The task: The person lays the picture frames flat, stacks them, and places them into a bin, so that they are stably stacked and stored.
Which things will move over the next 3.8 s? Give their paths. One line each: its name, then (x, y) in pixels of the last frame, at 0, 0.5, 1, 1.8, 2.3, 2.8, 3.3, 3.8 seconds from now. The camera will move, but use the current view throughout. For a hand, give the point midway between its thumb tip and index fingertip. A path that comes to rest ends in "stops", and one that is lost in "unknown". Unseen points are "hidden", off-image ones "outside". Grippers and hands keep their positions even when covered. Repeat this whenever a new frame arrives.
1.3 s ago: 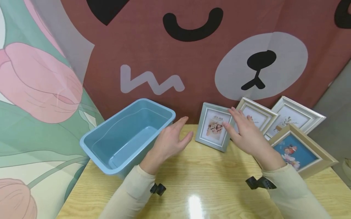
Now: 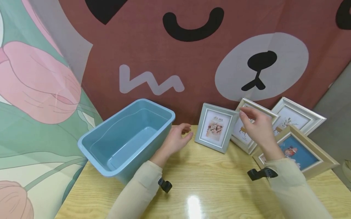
left hand: (193, 130) (195, 130) (197, 130) (199, 133) stops

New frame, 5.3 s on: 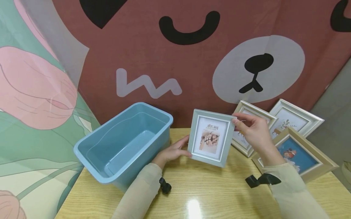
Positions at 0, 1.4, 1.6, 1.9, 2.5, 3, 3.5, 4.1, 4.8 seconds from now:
pale blue picture frame with bouquet print: (210, 138) (211, 138) (210, 138) (210, 138) (209, 138) (210, 140) (211, 144) (211, 149) (208, 150)
right hand: (235, 117) (237, 117) (237, 118) (236, 118) (238, 124) (242, 130) (244, 141) (243, 151) (241, 160)

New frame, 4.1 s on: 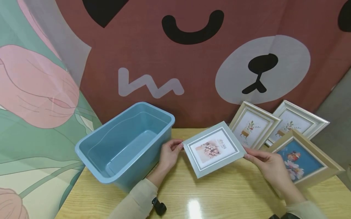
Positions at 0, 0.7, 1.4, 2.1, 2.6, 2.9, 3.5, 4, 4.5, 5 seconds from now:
pale blue picture frame with bouquet print: (213, 150) (210, 151) (208, 156) (206, 161) (206, 164) stops
left hand: (184, 143) (184, 142) (184, 144) (183, 147) (184, 150) (184, 151) (184, 150) (185, 147) (189, 146) (194, 146)
right hand: (246, 152) (243, 162) (240, 170) (235, 179) (234, 182) (234, 183) (234, 182) (244, 172) (261, 164) (273, 161)

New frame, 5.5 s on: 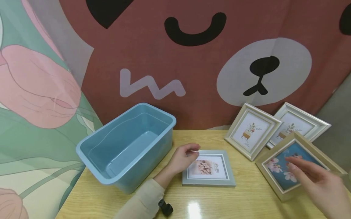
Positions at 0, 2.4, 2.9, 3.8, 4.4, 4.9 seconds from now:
tan picture frame with bird and blossom print: (295, 165) (295, 165) (294, 166) hidden hidden (285, 162)
left hand: (201, 150) (220, 151) stops
right hand: (290, 163) (347, 168) (340, 169) unknown

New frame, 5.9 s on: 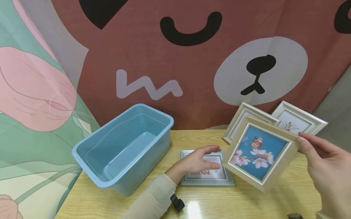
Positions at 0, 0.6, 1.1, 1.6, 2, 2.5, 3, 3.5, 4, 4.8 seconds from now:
tan picture frame with bird and blossom print: (258, 154) (247, 154) (240, 152) (236, 153) (235, 154) (233, 152) (232, 150) (230, 149) (225, 148) (220, 150)
left hand: (222, 157) (219, 157) (216, 156) (214, 158) (214, 160) (211, 162) (206, 165) (204, 163) (197, 158) (190, 153)
right hand: (300, 135) (286, 133) (276, 132) (270, 131) (269, 131) (268, 130) (267, 129) (265, 130) (263, 133) (257, 144)

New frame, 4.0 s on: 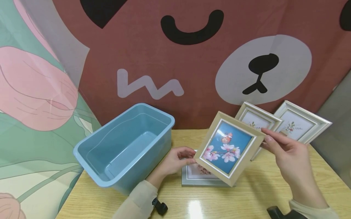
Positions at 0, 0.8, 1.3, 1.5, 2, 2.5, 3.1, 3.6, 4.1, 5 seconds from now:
tan picture frame with bird and blossom print: (227, 148) (221, 150) (217, 149) (216, 150) (217, 152) (214, 154) (210, 158) (208, 162) (208, 164) (207, 165)
left hand: (198, 158) (190, 153) (185, 148) (185, 146) (185, 145) (185, 143) (184, 142) (183, 145) (183, 149) (184, 151)
right hand: (265, 133) (259, 145) (256, 151) (256, 154) (255, 161) (251, 168) (243, 176) (239, 181) stops

